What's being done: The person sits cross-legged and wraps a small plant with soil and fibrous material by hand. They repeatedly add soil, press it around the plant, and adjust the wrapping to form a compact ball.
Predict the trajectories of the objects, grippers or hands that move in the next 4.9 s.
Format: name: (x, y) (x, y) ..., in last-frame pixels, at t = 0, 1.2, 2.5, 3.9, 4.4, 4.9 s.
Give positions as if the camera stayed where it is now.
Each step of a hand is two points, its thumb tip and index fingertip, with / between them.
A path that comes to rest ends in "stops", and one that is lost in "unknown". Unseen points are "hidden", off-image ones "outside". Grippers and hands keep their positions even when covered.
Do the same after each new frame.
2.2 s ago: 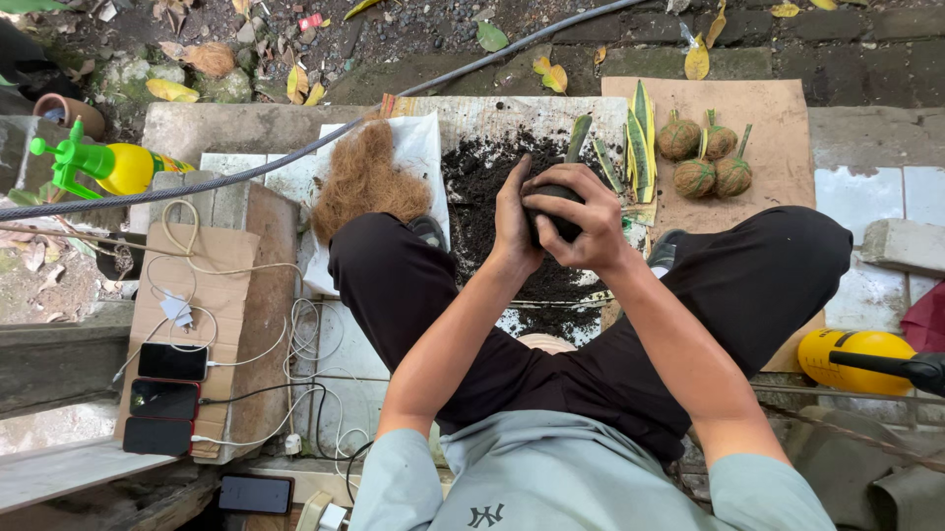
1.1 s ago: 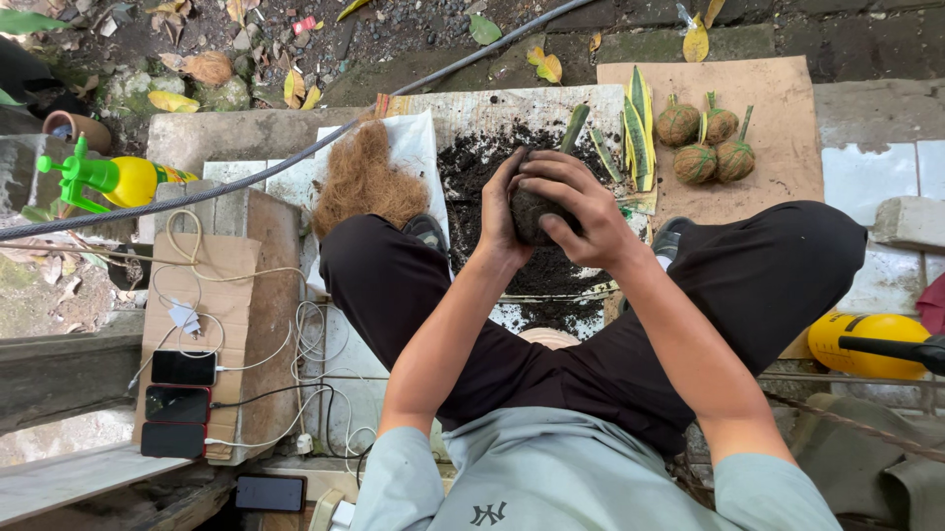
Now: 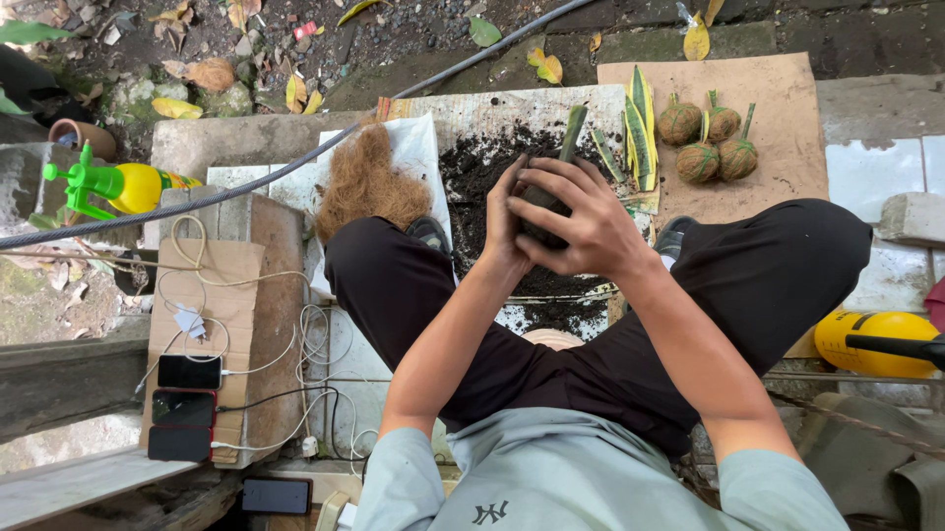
soil ball with snake plant cutting: (545, 211) (595, 194) (601, 225) (533, 149) (485, 132) (532, 134)
left hand: (517, 163)/(546, 172) (617, 207)/(588, 161) (630, 244)/(622, 204) (544, 131)/(527, 102) (499, 106)/(474, 97) (560, 137)/(520, 102)
right hand: (527, 234)/(517, 203) (630, 162)/(603, 159) (622, 183)/(602, 188) (584, 133)/(550, 129) (534, 124)/(497, 120) (552, 92)/(526, 102)

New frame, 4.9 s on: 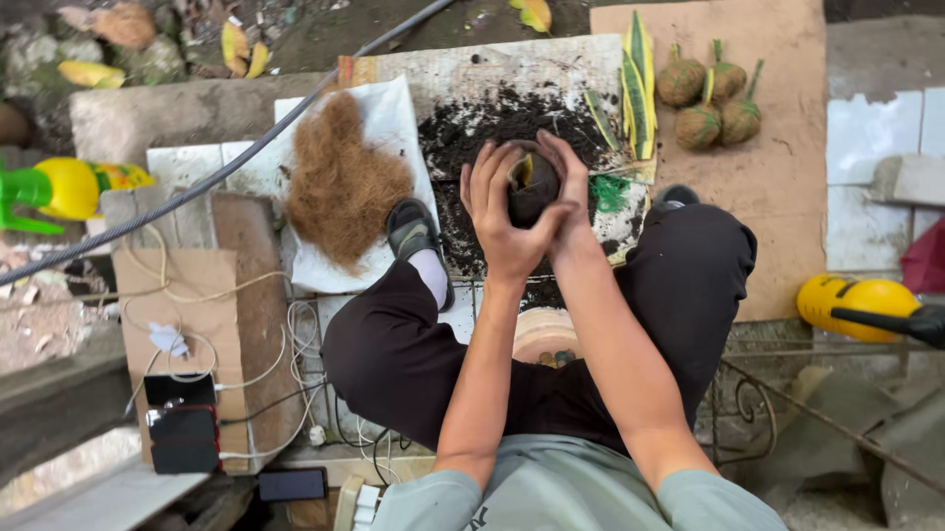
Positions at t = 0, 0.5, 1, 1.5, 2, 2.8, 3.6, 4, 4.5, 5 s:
soil ball with snake plant cutting: (530, 190) (555, 218) (586, 264) (564, 256) (600, 273) (600, 265) (564, 277) (567, 291) (571, 284) (580, 283)
left hand: (565, 202)/(518, 164) (574, 213)/(556, 186) (617, 276)/(612, 258) (580, 243)/(557, 220) (622, 277)/(621, 267) (629, 281)/(596, 252) (554, 277)/(548, 232) (542, 252)/(558, 225) (526, 249)/(553, 234) (578, 275)/(562, 225)
right hand: (551, 131)/(520, 141) (581, 171)/(555, 166) (600, 206)/(593, 220) (618, 229)/(585, 204) (617, 220)/(573, 211) (641, 220)/(598, 210) (625, 243)/(568, 213) (596, 293)/(578, 244) (572, 295)/(553, 265) (596, 282)/(575, 260)

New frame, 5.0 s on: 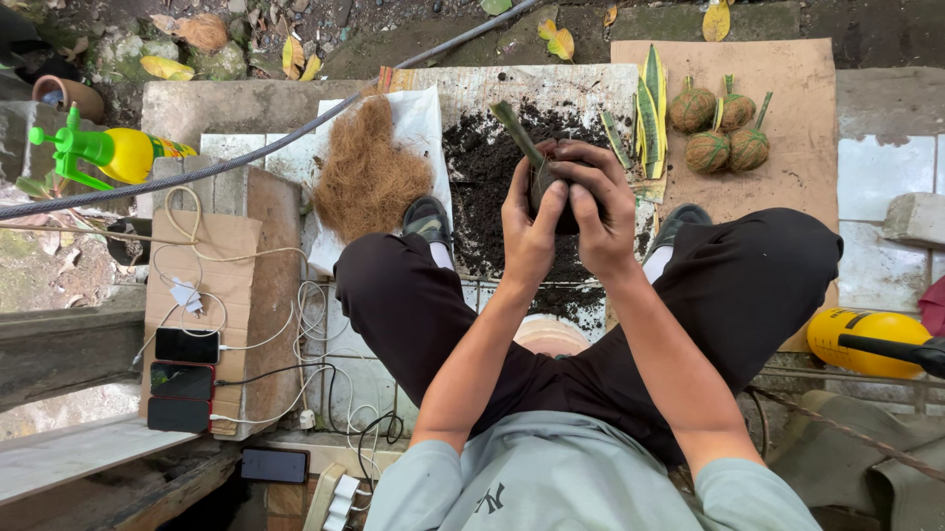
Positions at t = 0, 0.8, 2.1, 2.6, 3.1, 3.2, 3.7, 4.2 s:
soil ball with snake plant cutting: (563, 195) (562, 197) (557, 219) (540, 221) (553, 220) (557, 221) (567, 221) (571, 123)
left hand: (560, 187)/(550, 148) (526, 170)/(552, 146) (516, 170)/(563, 182) (490, 169)/(536, 175) (514, 161)/(555, 176) (516, 164)/(555, 179) (531, 162)/(560, 178) (521, 62)/(560, 62)
right hand: (575, 188)/(558, 169) (551, 208)/(553, 164) (571, 194)/(552, 191) (529, 216)/(519, 202) (572, 197)/(562, 170) (569, 222)/(549, 198) (549, 238)/(553, 209) (550, 157)/(553, 84)

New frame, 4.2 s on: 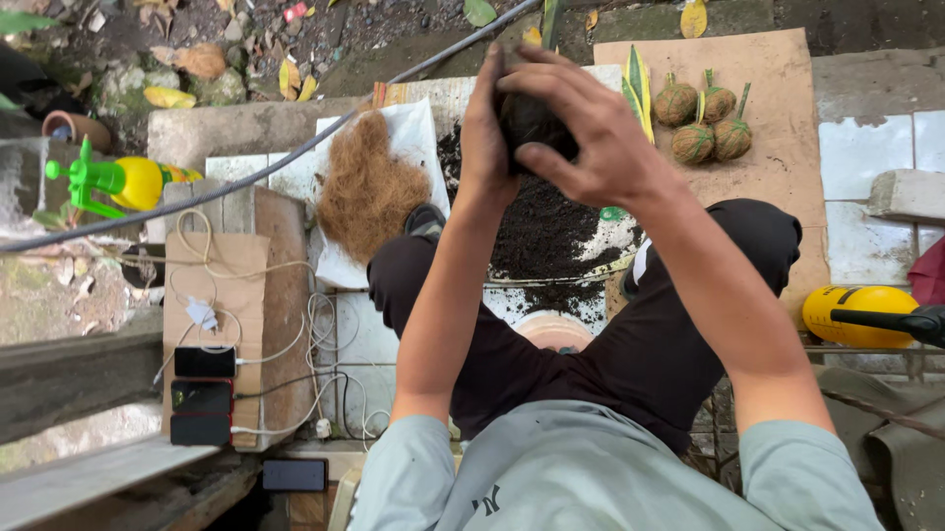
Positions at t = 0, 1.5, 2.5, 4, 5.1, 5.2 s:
soil ball with snake plant cutting: (537, 121) (521, 180) (532, 188) (533, 180) stops
left hand: (487, 69)/(524, 66) (473, 128)/(515, 133) (490, 138)/(523, 138) (499, 130)/(532, 133) stops
right hand: (519, 154)/(515, 86) (512, 171)/(505, 150) (528, 177)/(510, 165) (523, 200)/(502, 166) (531, 183)/(512, 160) (532, 186)/(514, 165)

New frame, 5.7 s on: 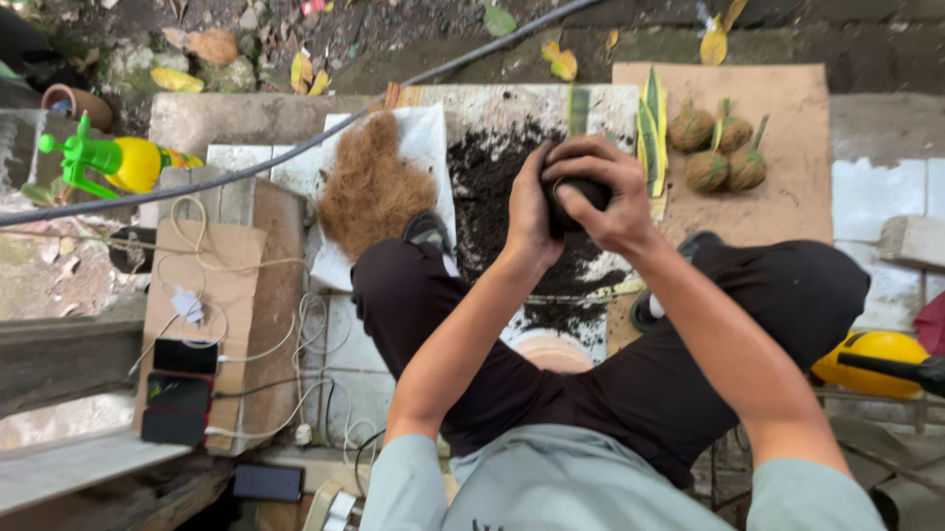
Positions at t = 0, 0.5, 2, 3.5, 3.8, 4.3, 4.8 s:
soil ball with snake plant cutting: (576, 196) (566, 199) (620, 163) (572, 192) (568, 199) (599, 199) (608, 193)
left hand: (536, 147)/(568, 144) (533, 148)/(559, 146) (277, 173)/(182, 215) (534, 142)/(576, 146) (544, 144)/(569, 154) (624, 193)/(608, 163) (628, 194)/(619, 157)
right hand: (564, 194)/(552, 173) (545, 211)/(540, 185) (600, 192)/(590, 147) (547, 218)/(546, 175) (548, 204)/(552, 187) (620, 131)/(575, 147) (638, 131)/(611, 143)

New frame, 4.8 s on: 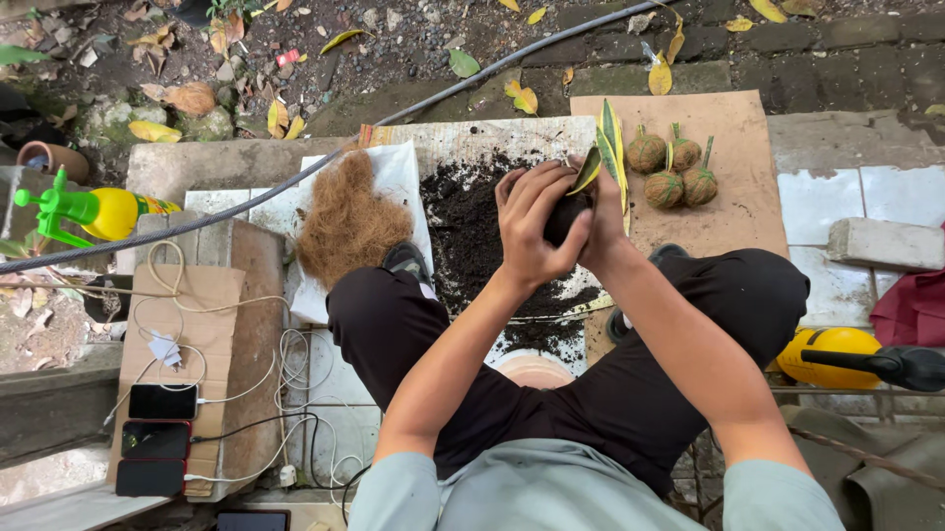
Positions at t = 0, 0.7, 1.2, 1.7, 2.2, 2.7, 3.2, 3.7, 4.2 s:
soil ball with snake plant cutting: (565, 215) (556, 216) (506, 195) (508, 203) (525, 229) (504, 220) (548, 227) (548, 202) (513, 228)
left hand: (582, 214)/(570, 181) (569, 209)/(560, 177) (469, 156)/(502, 149) (476, 162)/(506, 157) (494, 174)/(524, 185) (487, 192)/(494, 179) (570, 226)/(551, 203) (527, 181)/(525, 169) (477, 191)/(511, 190)
right hand: (589, 157)/(566, 169) (590, 168)/(557, 137) (691, 24)/outside (578, 136)/(604, 30) (501, 231)/(500, 216) (524, 201)/(516, 167) (569, 189)/(540, 196) (605, 179)/(568, 172) (497, 236)/(492, 204)

